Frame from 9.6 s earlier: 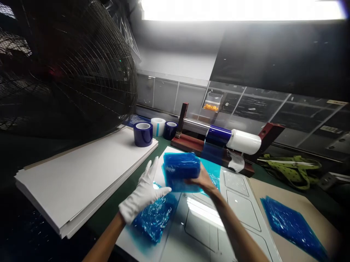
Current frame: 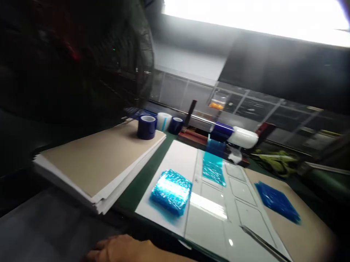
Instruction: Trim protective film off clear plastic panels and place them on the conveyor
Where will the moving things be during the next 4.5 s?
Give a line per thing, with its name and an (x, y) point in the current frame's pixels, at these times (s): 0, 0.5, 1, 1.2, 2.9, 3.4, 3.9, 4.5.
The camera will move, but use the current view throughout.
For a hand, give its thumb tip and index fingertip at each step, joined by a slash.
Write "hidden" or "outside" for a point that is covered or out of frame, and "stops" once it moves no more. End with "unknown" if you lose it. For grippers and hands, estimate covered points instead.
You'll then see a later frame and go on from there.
metal utility knife: (265, 244) (274, 245) (285, 200) (282, 195) (301, 224) stops
clear protective film sheet: (235, 172) (235, 172) (235, 172) (235, 172) hidden (279, 230) stops
right hand: outside (282, 256)/(275, 245) (289, 211)/(280, 207) (285, 202)/(277, 201) outside outside outside outside

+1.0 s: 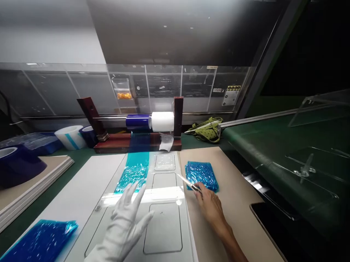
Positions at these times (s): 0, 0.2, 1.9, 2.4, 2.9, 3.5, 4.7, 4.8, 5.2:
metal utility knife: (190, 183) (191, 177) (199, 209) stops
clear plastic panel: hidden hidden (301, 176) (293, 176) (176, 55) hidden hidden hidden outside
clear plastic panel: hidden hidden (313, 154) (334, 159) hidden hidden hidden hidden hidden
S-shaped clear plastic sprue: hidden hidden (291, 166) (299, 166) hidden hidden hidden hidden (19, 170)
clear protective film sheet: (165, 162) (165, 162) hidden (149, 257) stops
right hand: (198, 192)/(194, 189) (199, 181)/(195, 182) (252, 228)/(243, 215) (289, 150)/(297, 164) unknown

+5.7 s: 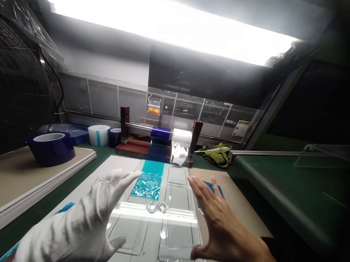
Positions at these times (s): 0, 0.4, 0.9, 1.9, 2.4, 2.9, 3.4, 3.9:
metal utility knife: (215, 224) (215, 224) (215, 224) (215, 224) (213, 216) outside outside outside
clear plastic panel: (129, 218) (138, 227) (137, 227) outside outside hidden hidden hidden
clear plastic panel: (179, 222) (177, 225) (172, 230) hidden hidden outside outside outside
S-shaped clear plastic sprue: (157, 207) (163, 216) (171, 221) hidden hidden hidden hidden hidden
left hand: (122, 230)/(130, 180) outside/(145, 190) (139, 252)/(154, 188) unknown
right hand: (192, 253)/(191, 180) outside/(193, 192) (206, 255)/(201, 188) (212, 201)/(221, 178) (215, 217)/(213, 221) outside outside outside

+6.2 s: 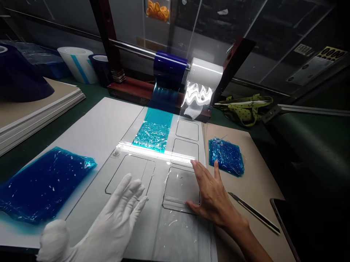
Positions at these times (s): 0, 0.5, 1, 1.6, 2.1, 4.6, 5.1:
metal utility knife: (255, 213) (255, 213) (255, 213) (255, 213) (255, 213) (267, 255) outside
clear plastic panel: hidden hidden (132, 207) (217, 241) outside (203, 251) outside
S-shaped clear plastic sprue: hidden (239, 145) (260, 152) (277, 252) (256, 254) hidden hidden
right hand: (190, 196)/(193, 162) (226, 140)/(231, 136) (283, 147)/(267, 153) outside/(278, 229) outside outside/(256, 261) unknown

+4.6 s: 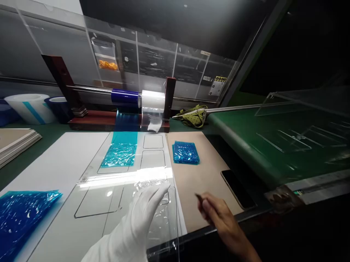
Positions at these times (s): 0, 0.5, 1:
metal utility knife: (200, 199) (189, 226) (198, 232)
clear plastic panel: (163, 218) (172, 230) hidden
left hand: (151, 206)/(166, 186) (159, 214)/(177, 190) unknown
right hand: (203, 198)/(196, 208) outside/(188, 247) outside/(192, 248)

